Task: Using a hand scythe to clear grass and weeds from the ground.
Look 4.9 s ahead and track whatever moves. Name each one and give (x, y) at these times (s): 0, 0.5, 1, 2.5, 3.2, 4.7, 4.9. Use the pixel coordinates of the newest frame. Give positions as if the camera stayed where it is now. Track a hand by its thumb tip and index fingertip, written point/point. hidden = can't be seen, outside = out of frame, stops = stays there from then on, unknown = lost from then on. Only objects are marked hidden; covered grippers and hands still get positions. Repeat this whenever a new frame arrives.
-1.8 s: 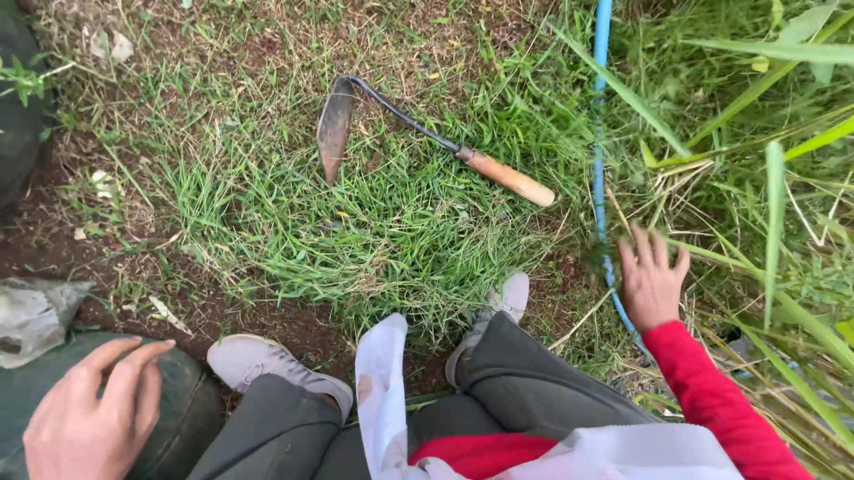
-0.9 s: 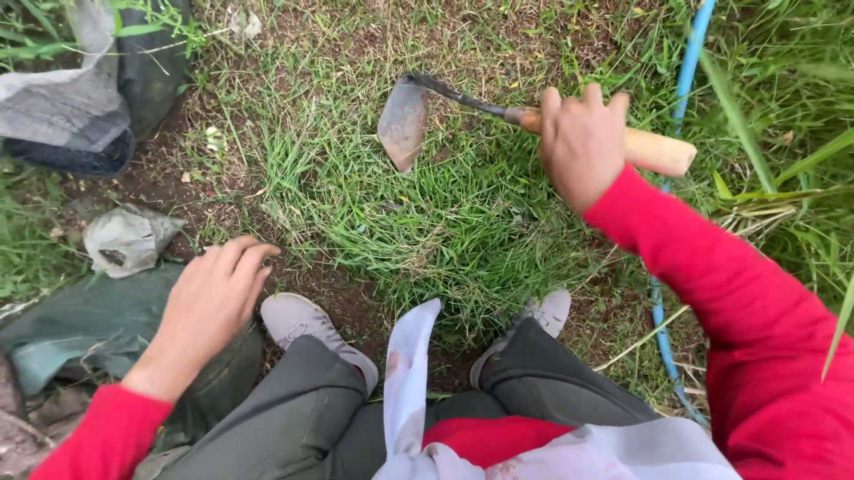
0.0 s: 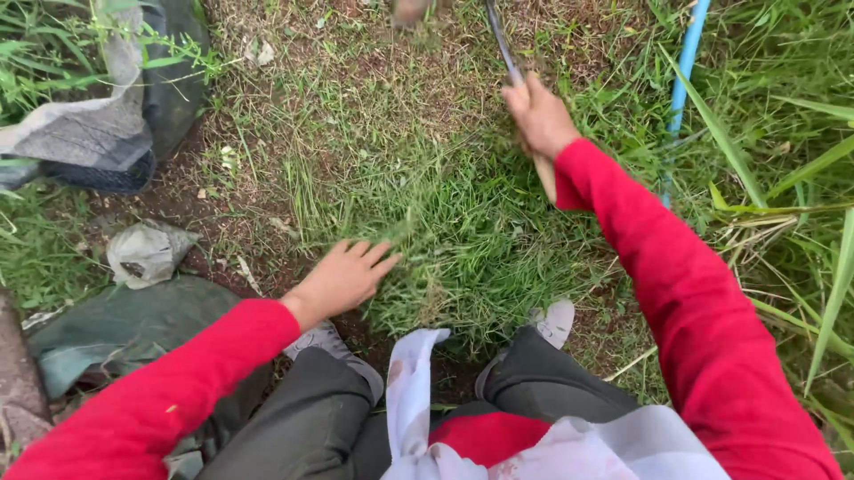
hand scythe with wooden handle: (510, 67) (561, 187) (572, 127) (523, 189) (534, 94) (651, 91) (627, 170)
pile of cut green grass: (447, 247) (431, 252) (431, 252) (431, 252) (431, 252) (461, 256) (469, 261)
left hand: (370, 282)/(397, 257) (261, 302)/(245, 311) (255, 300)/(261, 284) (255, 309)/(260, 293) (243, 306)/(253, 291) (428, 290)/(441, 256) (429, 290)/(440, 259)
right hand: (509, 90)/(516, 83) (569, 240)/(568, 232) (564, 155)/(567, 155) (525, 225)/(527, 221) (526, 123)/(533, 130) (630, 120)/(630, 129) (616, 203)/(623, 202)

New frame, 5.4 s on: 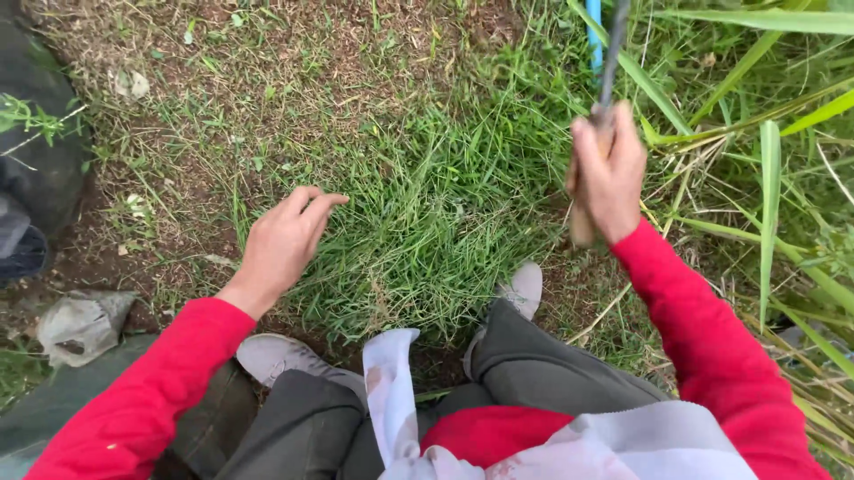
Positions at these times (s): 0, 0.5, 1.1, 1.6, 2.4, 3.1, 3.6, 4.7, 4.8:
hand scythe with wooden handle: (608, 80) (546, 77) (524, 88) outside (542, 37) (561, 35) (492, 45) (566, 224) (565, 249)
left hand: (328, 218)/(340, 198) (304, 207)/(302, 200) (303, 217)/(309, 204) (304, 225)/(310, 214) (307, 226)/(312, 215) (308, 233)/(313, 223) (311, 238)/(316, 227) (342, 183)/(337, 175) (385, 138)/(380, 134)
right hand: (582, 121)/(591, 130) (534, 118)/(547, 124) (525, 128)/(532, 133) outside outside/(539, 7) (552, 24)/(553, 39) (470, 26)/(482, 34) (559, 259)/(564, 256) (562, 290)/(565, 284)

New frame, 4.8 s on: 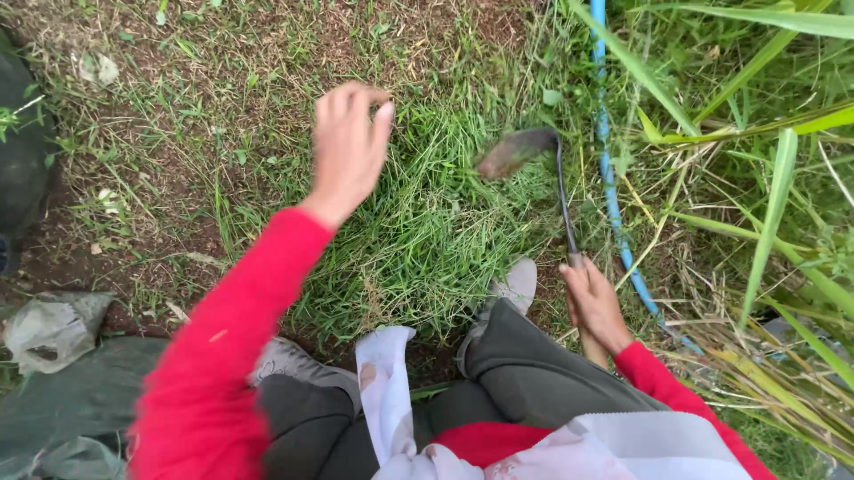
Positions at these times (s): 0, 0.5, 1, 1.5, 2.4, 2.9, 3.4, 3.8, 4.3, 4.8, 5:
hand scythe with wooden handle: (567, 229) (568, 130) (535, 155) (523, 171) (554, 138) (572, 113) (553, 116) (542, 110) (522, 212) (569, 141) (598, 121)
left hand: (388, 107)/(381, 101) (462, 181)/(438, 133) (443, 181)/(428, 164) (454, 180)/(433, 179) (447, 181)/(437, 189) (447, 188)/(435, 192) (446, 196)/(435, 191) (444, 198)/(436, 192) (446, 238)/(436, 239) (394, 164)/(386, 143) (384, 162)/(382, 141)
right hand: (562, 271)/(565, 264) (560, 172)/(558, 179) (534, 194)/(537, 202) (521, 203)/(526, 211) (544, 166)/(543, 173) (562, 142)/(557, 150) (541, 150)/(538, 156) (526, 145)/(528, 156) (527, 242)/(531, 250) (574, 160)/(572, 167) (588, 154)/(583, 168)

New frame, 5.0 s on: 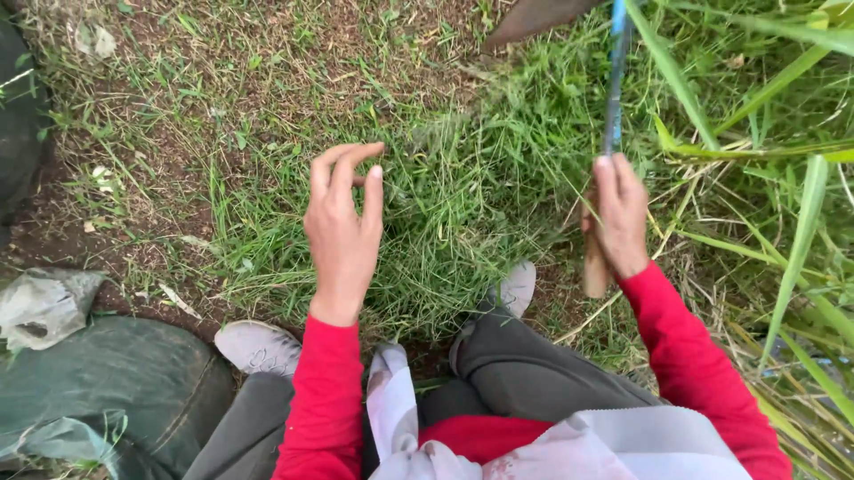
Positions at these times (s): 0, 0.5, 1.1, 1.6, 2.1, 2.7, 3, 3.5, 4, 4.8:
hand scythe with wooden handle: (612, 127) (573, 148) (538, 190) (575, 177) (486, 169) (589, 132) (543, 146) (515, 228) (571, 143) (581, 79)
left hand: (376, 172)/(374, 149) (382, 164)/(380, 144) (334, 153)/(328, 138) (426, 206)/(362, 167) (436, 258)/(421, 223) (406, 224)/(366, 196) (385, 224)/(364, 197) (301, 173)/(297, 148) (373, 173)/(358, 147) unknown
right hand: (597, 162)/(590, 175) (571, 185)/(567, 198) (529, 216)/(528, 223) (565, 221)/(561, 235) (492, 208)/(502, 208) (555, 177)/(552, 185) (534, 185)/(543, 200) (521, 253)/(526, 260) (566, 172)/(558, 184) (461, 274)/(463, 217)

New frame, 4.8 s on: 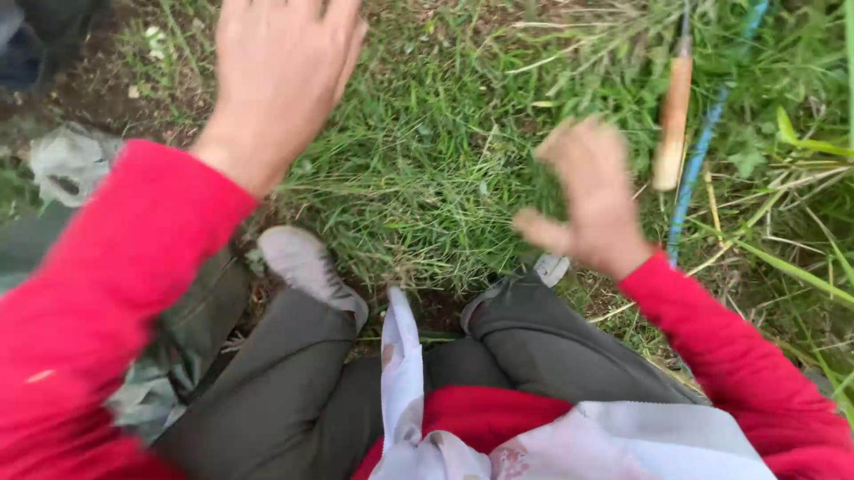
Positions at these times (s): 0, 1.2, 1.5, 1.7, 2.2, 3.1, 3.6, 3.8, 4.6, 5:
hand scythe with wooden handle: (685, 33) (685, 33) (685, 33) (685, 33) (685, 33) (685, 33) (685, 33) (685, 33) (608, 164) (683, 225)
pile of cut green grass: (427, 180) (458, 191) (476, 187) (492, 187) (614, 154) (728, 443) hidden hidden hidden hidden
leafy weed sprig: hidden hidden hidden hidden hidden hidden hidden hidden (507, 324) (473, 317)
right hand: (531, 210)/(551, 148) (509, 287)/(496, 216) (517, 242)/(518, 176) (544, 207)/(538, 181) (602, 207)/(630, 164) (766, 475)/(815, 478) (688, 287)/(688, 276) (628, 205)/(642, 196) (612, 229)/(601, 242) (653, 314)/(646, 286)

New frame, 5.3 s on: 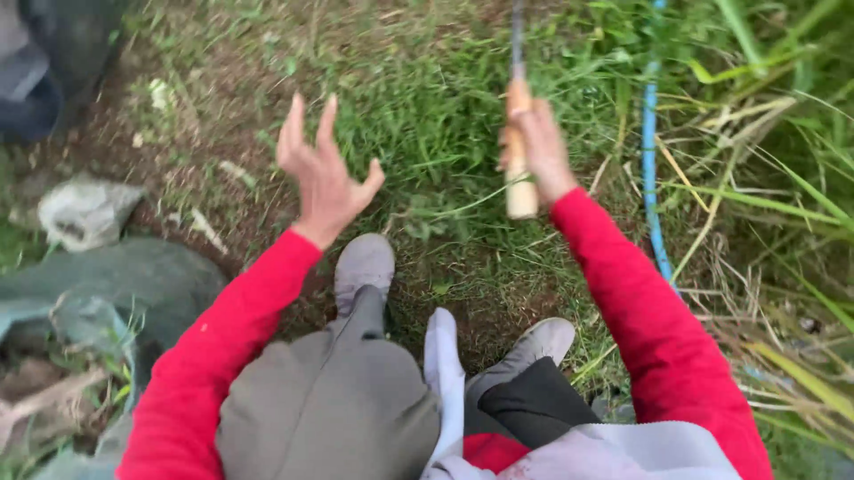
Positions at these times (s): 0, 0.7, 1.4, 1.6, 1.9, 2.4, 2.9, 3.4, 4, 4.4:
hand scythe with wooden handle: (518, 67) (519, 82) (509, 80) (508, 93) (567, 134) (754, 193) (750, 165) (695, 314) (654, 264) (570, 180)
leafy weed sprig: (440, 211) (487, 217) (494, 313) (566, 324) stops
left hand: (374, 161)/(329, 103) (484, 160)/(461, 142) (456, 150)/(446, 145) (450, 157)/(442, 149) (497, 191)/(487, 178) (569, 254)/(566, 226) (412, 132)/(396, 78) unknown
right hand: (515, 112)/(518, 108) (588, 194)/(573, 172) (581, 262)/(560, 244) (633, 214)/(647, 162) (538, 207)/(538, 188) (593, 189)/(600, 187) (644, 149)/(633, 168) (617, 319)/(616, 326) (609, 272)/(604, 269) (544, 175)/(549, 186)

